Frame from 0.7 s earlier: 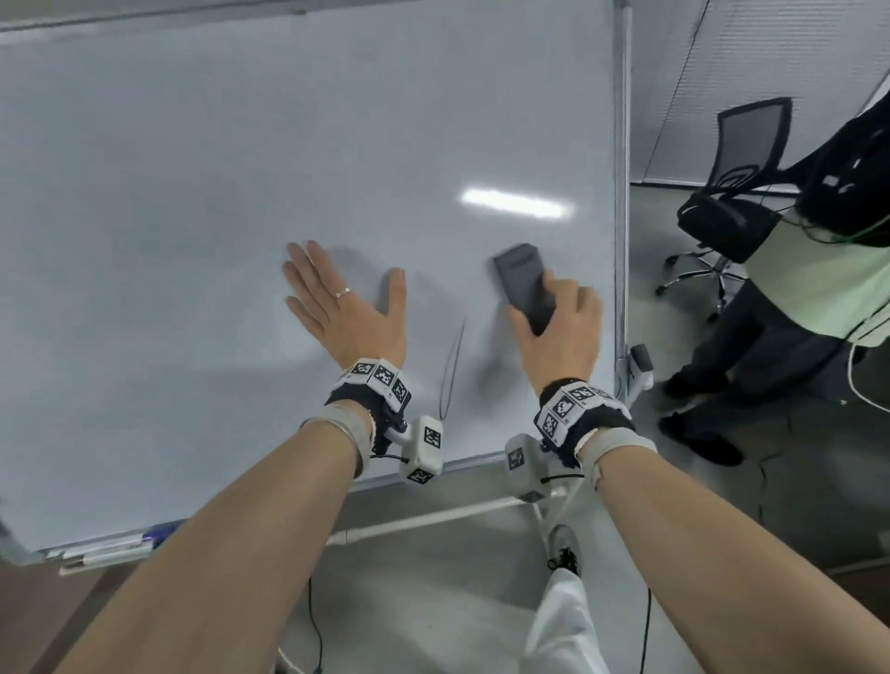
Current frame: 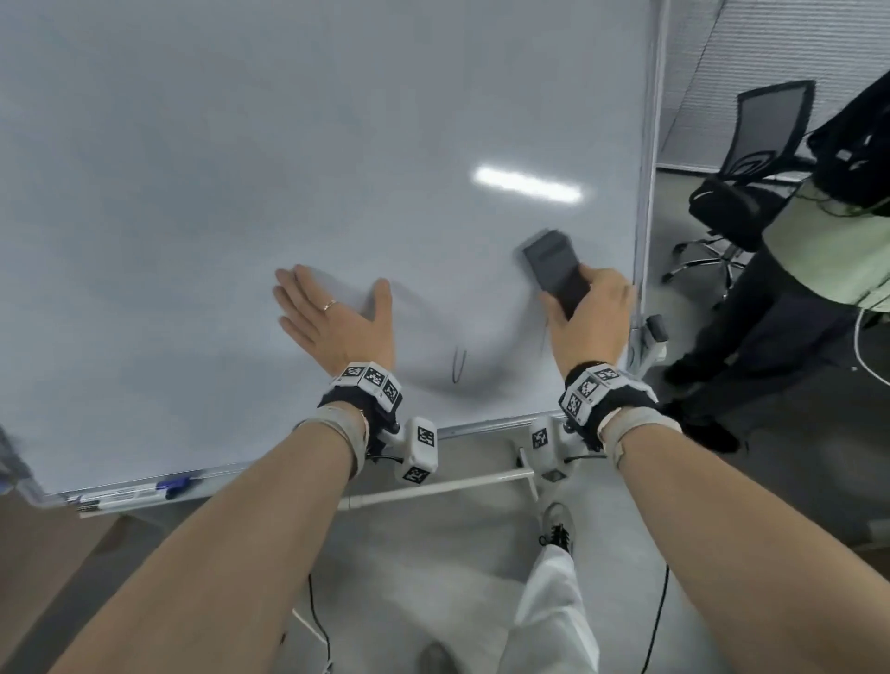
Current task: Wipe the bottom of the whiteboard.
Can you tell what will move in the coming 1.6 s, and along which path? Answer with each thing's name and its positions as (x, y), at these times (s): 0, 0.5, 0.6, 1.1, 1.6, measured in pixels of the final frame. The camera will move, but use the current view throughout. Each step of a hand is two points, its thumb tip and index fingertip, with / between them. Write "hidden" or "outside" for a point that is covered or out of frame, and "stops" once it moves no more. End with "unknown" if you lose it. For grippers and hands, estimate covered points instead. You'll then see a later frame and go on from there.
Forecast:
black whiteboard eraser: (559, 271) (532, 341) (529, 314) (425, 391) (265, 383)
left hand: (380, 283)/(295, 273) (387, 298)/(306, 285) (381, 295)/(302, 282) (339, 311)/(286, 287) (92, 404)/(47, 404)
right hand: (548, 295)/(581, 277) (516, 367)/(552, 347) (513, 339)/(550, 322) (438, 422)/(444, 385) (286, 412)/(285, 371)

